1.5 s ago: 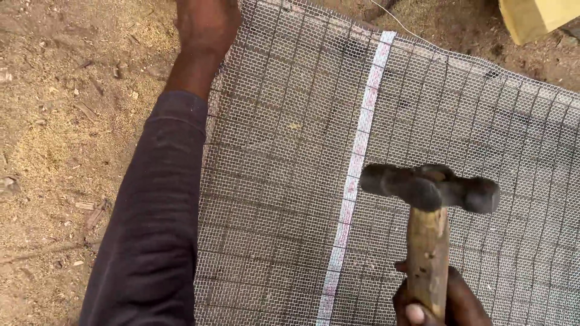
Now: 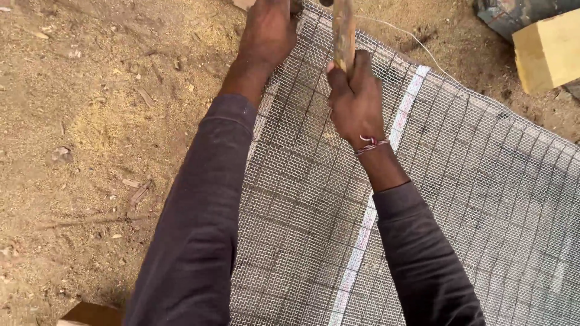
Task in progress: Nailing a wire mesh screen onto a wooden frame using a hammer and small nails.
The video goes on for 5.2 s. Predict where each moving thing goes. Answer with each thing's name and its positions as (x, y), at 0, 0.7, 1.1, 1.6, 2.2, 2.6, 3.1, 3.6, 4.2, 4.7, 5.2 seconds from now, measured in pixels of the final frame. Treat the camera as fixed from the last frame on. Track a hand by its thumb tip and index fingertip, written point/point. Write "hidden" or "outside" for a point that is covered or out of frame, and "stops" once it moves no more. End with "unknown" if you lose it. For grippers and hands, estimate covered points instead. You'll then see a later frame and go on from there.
ball-peen hammer with wooden handle: (343, 32) (315, 34) (293, 39) (312, 27) (305, 42) (316, 51) (321, 25) (301, 33) (288, 12) hidden hidden
left hand: (284, 21)/(285, 1) (290, 36)/(277, 43) (291, 36)/(278, 42) (292, 37)/(275, 39) (295, 39)/(276, 46) (295, 37)/(279, 44) (295, 40)/(281, 51) (297, 41)/(283, 48) (288, 45)/(276, 47) (288, 97)/(267, 37) (132, 262)/(142, 229)
right hand: (328, 64)/(336, 70) (316, 67)/(327, 64) (308, 61)/(318, 62) (313, 64)/(323, 66) (341, 71)/(357, 58) (350, 74)/(365, 60) (344, 63)/(362, 57) (326, 59)/(337, 59) (317, 65)/(325, 44) unknown

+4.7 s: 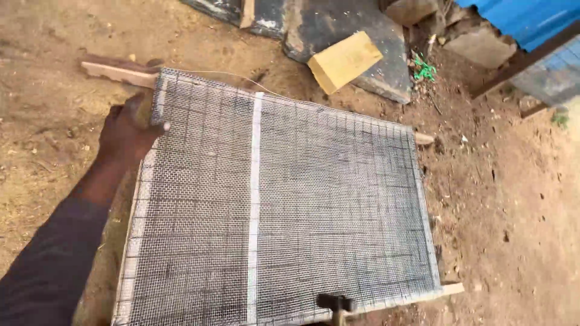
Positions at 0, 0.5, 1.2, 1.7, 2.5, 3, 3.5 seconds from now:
wooden frame with wire mesh screen: (288, 199) (288, 199) (322, 205) (412, 271) (429, 312) (416, 295) (428, 291)
left hand: (164, 127)/(135, 96) outside/(77, 300) (102, 313)/(100, 289) outside outside outside outside

